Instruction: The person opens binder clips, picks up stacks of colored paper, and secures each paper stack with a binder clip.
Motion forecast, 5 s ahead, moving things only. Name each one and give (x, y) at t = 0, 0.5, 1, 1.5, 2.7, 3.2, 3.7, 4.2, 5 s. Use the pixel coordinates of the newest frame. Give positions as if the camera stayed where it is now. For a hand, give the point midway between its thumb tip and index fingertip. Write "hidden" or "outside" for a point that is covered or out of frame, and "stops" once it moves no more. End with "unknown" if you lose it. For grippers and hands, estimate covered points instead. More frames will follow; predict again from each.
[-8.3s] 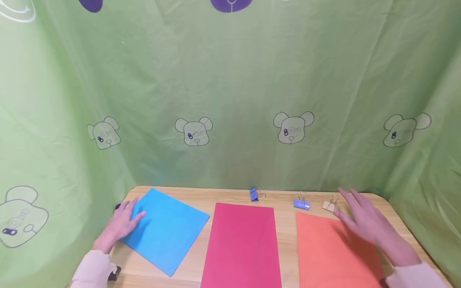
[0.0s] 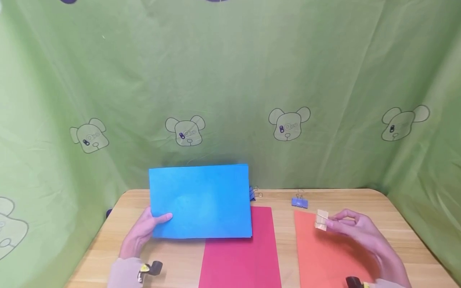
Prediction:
blue paper stack: (201, 202) (203, 202) (205, 200) (203, 192) (202, 196) (202, 190) (197, 185) (201, 186) (222, 204)
left hand: (183, 209) (186, 209) (187, 208) (188, 205) (189, 200) (190, 202) (186, 199) (185, 199) (203, 206)

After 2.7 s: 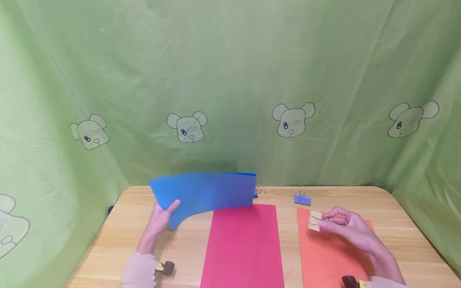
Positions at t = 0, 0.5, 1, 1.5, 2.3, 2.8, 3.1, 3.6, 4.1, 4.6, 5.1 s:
blue paper stack: (204, 193) (204, 187) (199, 181) (203, 183) (224, 201) (228, 208) (230, 210) (232, 212) (235, 214) stops
beige binder clip: (315, 221) (316, 220) (317, 218) (316, 217) (316, 219) (313, 220) (311, 220) (307, 221) (306, 220) (304, 222) (299, 222)
left hand: (191, 197) (192, 198) (188, 196) (187, 196) (205, 203) (208, 207) (209, 207) (211, 209) (214, 209) stops
right hand: (332, 220) (333, 219) (334, 218) (333, 217) (334, 218) (330, 218) (330, 221) (326, 221) (324, 220) (322, 222) (317, 222)

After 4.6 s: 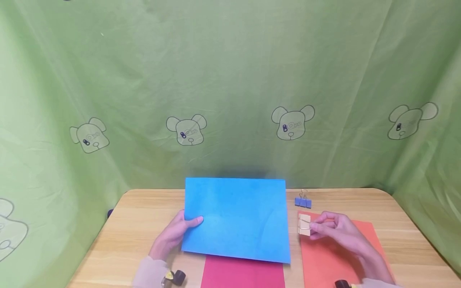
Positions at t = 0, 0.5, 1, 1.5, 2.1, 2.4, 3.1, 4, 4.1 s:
beige binder clip: (305, 225) (299, 226) (295, 227) (291, 228) stops
right hand: (323, 225) (317, 225) (313, 226) (309, 227) (307, 226) (306, 226) (306, 224) (307, 220) (307, 220)

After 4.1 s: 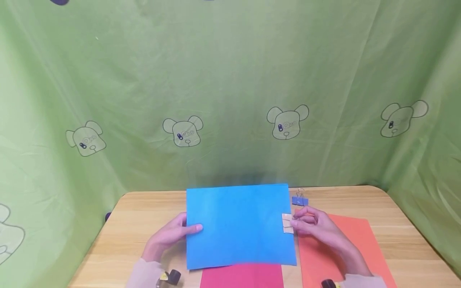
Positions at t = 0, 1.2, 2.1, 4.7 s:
blue paper stack: (240, 225) (238, 236) (214, 229) (155, 241)
beige binder clip: (287, 223) (285, 219) (259, 208) (183, 198)
left hand: (213, 222) (210, 221) (191, 212) (129, 244)
right hand: (304, 218) (299, 213) (311, 186) unknown

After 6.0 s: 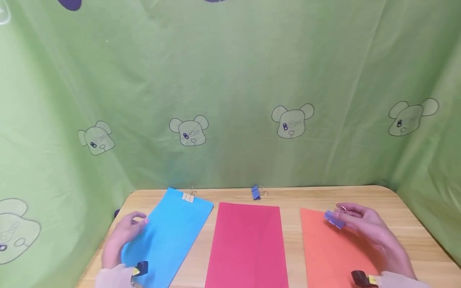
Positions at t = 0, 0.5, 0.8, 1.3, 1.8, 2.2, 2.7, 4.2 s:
blue binder clip: (335, 219) (333, 221) (330, 221) (330, 223) (327, 220) (326, 217) stops
red paper stack: (248, 245) (248, 245) (248, 245) (248, 245) (248, 245) (248, 245) (248, 245) (257, 255)
left hand: (159, 218) (186, 215) (195, 215) (210, 213) (228, 208) (237, 205) (246, 207) (246, 215)

